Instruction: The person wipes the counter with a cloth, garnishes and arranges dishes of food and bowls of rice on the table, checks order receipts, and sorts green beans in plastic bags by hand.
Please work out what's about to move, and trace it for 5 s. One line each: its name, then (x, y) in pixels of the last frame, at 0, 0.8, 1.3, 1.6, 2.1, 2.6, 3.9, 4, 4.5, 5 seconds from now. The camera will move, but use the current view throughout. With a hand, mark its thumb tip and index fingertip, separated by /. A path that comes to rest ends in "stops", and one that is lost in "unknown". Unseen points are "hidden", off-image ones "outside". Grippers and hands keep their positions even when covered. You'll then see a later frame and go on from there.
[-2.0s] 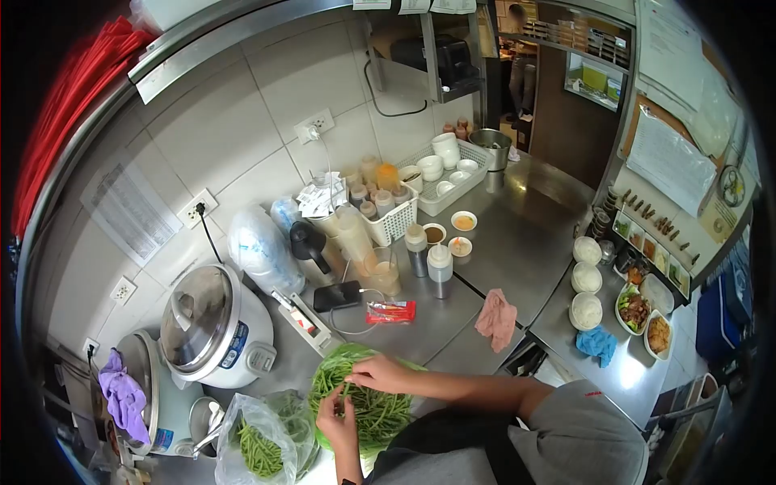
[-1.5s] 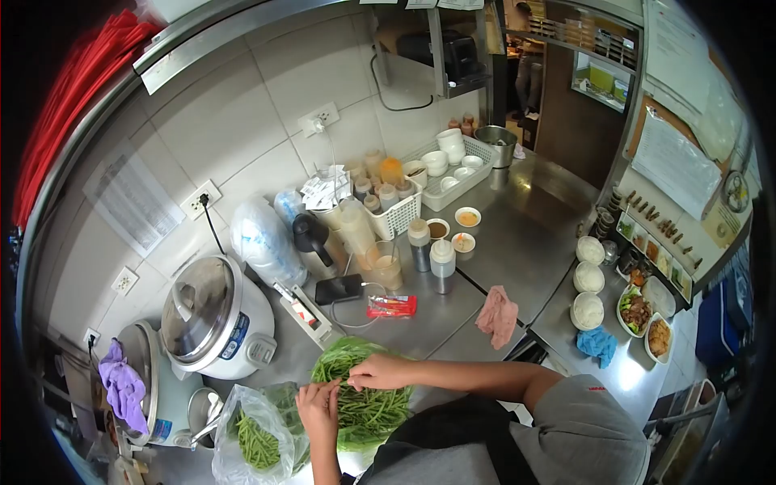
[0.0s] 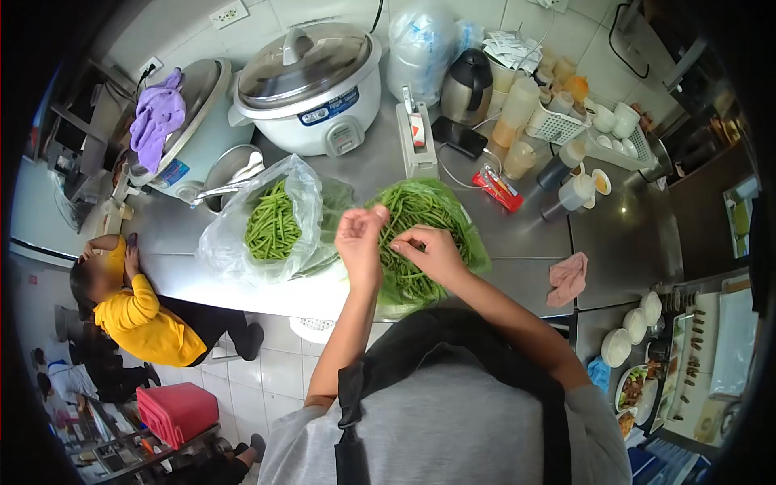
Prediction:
pink cloth: (566, 279) (566, 279) (575, 282) (577, 304) (551, 266) (578, 275) stops
white square dish of fried rolls: (626, 423) (626, 423) (626, 423) (626, 423) (626, 423) (626, 423) (660, 334) (658, 290) (648, 224) (658, 214)
wooden clothespin: hidden hidden hidden hidden (713, 342) (705, 337) (678, 333) (676, 283) (661, 211) (667, 202)
wooden clothespin: hidden hidden hidden hidden (661, 288) (661, 288) (661, 288) (661, 288) (665, 279) (686, 416)
left hand: (374, 212)/(363, 211) (466, 230)/(470, 216) (581, 281)/(578, 270) (596, 311)/(594, 312) (568, 258)/(557, 240) (623, 365)/(630, 349) (649, 329)/(642, 331) (646, 291)/(640, 294) (643, 232)/(636, 232) (659, 250)/(667, 232)
right hand: (398, 240)/(399, 238) (479, 248)/(455, 234) (555, 329)/(576, 305) (591, 322)/(597, 307) (659, 333)/(660, 321) (702, 339)/(702, 337) (676, 398)/(678, 390) (681, 356)/(682, 349) (662, 282)/(668, 279) (690, 417)/(689, 421)

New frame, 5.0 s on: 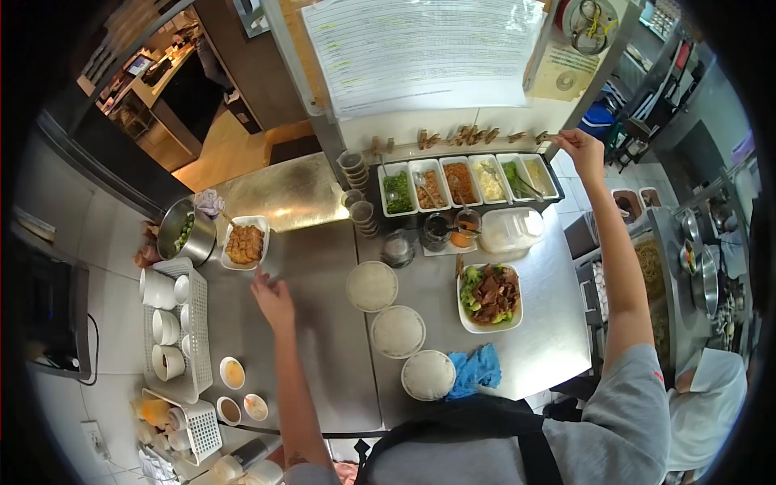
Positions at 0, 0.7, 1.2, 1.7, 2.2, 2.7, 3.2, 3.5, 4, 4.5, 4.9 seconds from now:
white bowl of rice: (371, 286) (374, 284) (352, 283) (239, 317) (225, 318) stops
white bowl of rice: (398, 331) (398, 331) (395, 331) (314, 292) (287, 269) stops
white bowl of rice: (428, 375) (428, 375) (428, 375) (428, 375) (428, 375) (428, 375) (422, 377) (346, 365) (290, 323) stops
small bowl of brown sauce: (228, 411) (228, 411) (228, 411) (228, 411) (228, 411) (228, 411) (226, 413) (227, 410) (222, 401) (214, 349) (218, 338)
left hand: (284, 280)/(257, 266) (404, 282)/(356, 245) (378, 295)/(342, 247) (291, 334)/(262, 303) (394, 366)/(390, 326) (408, 368)/(420, 333) (232, 394)/(204, 403) (235, 393)/(206, 402) (232, 394)/(205, 403) (226, 349)/(199, 343) (232, 333)/(203, 328)
right hand: (554, 138)/(558, 134) (536, 181)/(539, 159) (400, 368)/(399, 306) (317, 321)/(286, 269) (357, 272)/(360, 232) (427, 361)/(418, 307) (420, 404)/(397, 355) (349, 395)/(316, 345) (307, 361)/(286, 311) (406, 359)/(405, 322) (404, 358)/(405, 321)

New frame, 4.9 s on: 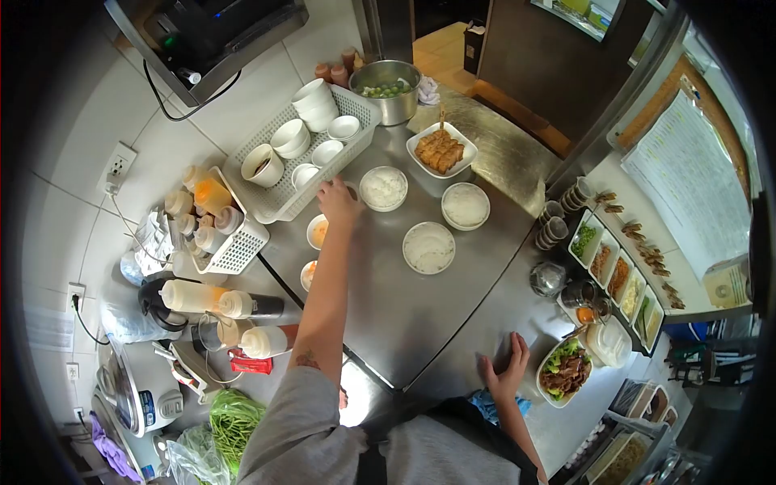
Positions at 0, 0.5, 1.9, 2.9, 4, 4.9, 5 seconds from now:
small bowl of brown sauce: (343, 195) hidden (363, 183) stops
paper order receipt: hidden hidden (430, 336) (412, 332) hidden hidden hidden
left hand: (360, 203)/(338, 175) (387, 185)/(363, 138) (425, 350)/(418, 343) (417, 351)/(412, 323) outside (399, 380)/(387, 384) (405, 415)/(394, 418)
right hand: (485, 358)/(516, 334) (490, 358)/(516, 337) (437, 342)/(436, 332) (426, 340)/(428, 336) (445, 347)/(454, 326) (446, 360)/(448, 360) (445, 362)/(450, 360)

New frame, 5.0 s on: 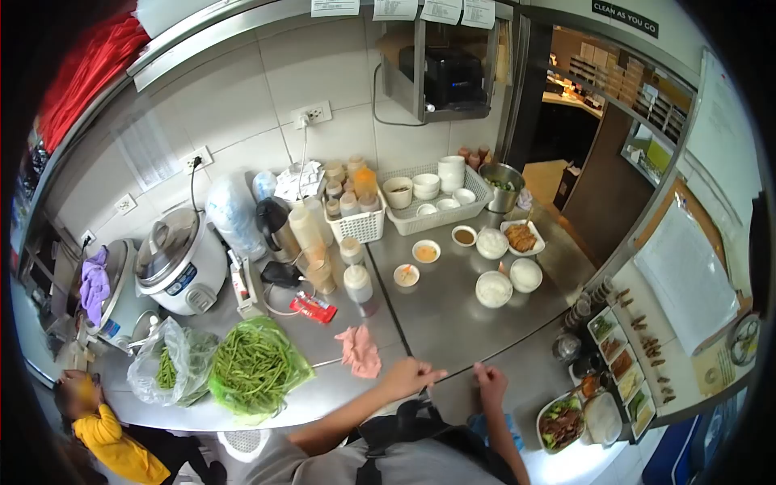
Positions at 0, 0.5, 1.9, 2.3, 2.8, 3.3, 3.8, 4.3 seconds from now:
green plastic bag of green beans: (256, 367) (256, 367) (259, 367) (267, 370) (276, 368) (274, 369) stops
blue cloth: (497, 432) (494, 449) (454, 410) stops
left hand: (442, 375)/(427, 382) (386, 444)/(388, 439) (245, 366)/(242, 358) (230, 354)/(236, 347) (248, 367)/(254, 338) (247, 372)/(257, 343) (239, 370)/(245, 346) (227, 361)/(226, 337)
right hand: (475, 370)/(478, 373) (488, 435)/(491, 424) (290, 362)/(292, 351) (266, 339)/(265, 326) (270, 327)/(268, 322) stops

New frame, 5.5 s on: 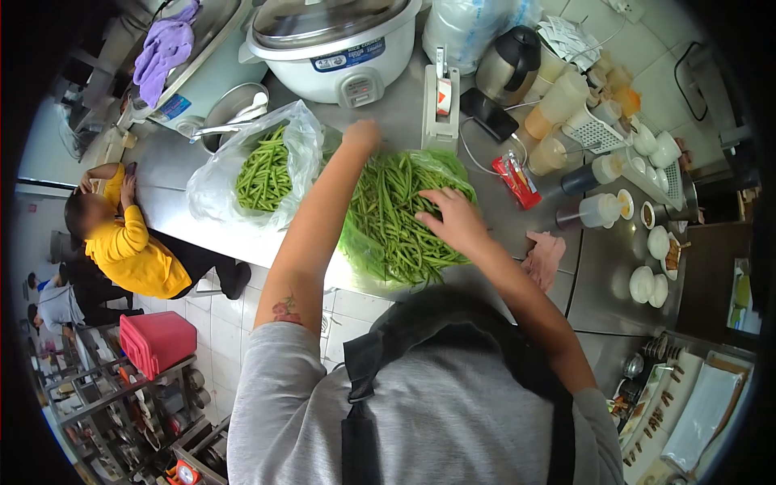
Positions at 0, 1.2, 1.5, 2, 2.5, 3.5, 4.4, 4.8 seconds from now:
green plastic bag of green beans: (406, 216) (419, 219) (416, 219) (446, 218) (438, 216) (436, 228) (391, 234) (391, 234)
left hand: (377, 141)/(372, 130) (370, 196)/(369, 193) (354, 228)/(342, 230) (379, 202)/(382, 215) (393, 164)/(406, 147) (357, 328)/(364, 324) (168, 379)/(169, 375) (135, 348)/(132, 347)
right hand: (424, 215)/(427, 196) (476, 184)/(475, 178) (477, 182)/(475, 177) (508, 180)/(505, 174) (497, 205)/(497, 195) (503, 254)/(506, 239) (112, 305)/(115, 304) (78, 247)/(83, 249)

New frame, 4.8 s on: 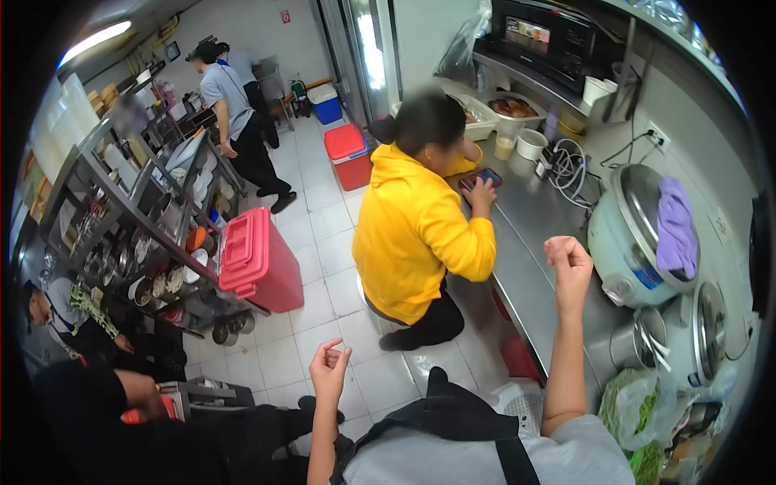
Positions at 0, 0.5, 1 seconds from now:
left hand: (348, 352)/(341, 342) (298, 253)/(298, 251) (265, 218)/(270, 219)
right hand: (551, 240)/(548, 250) (426, 70)/(429, 79) (421, 55)/(431, 63)

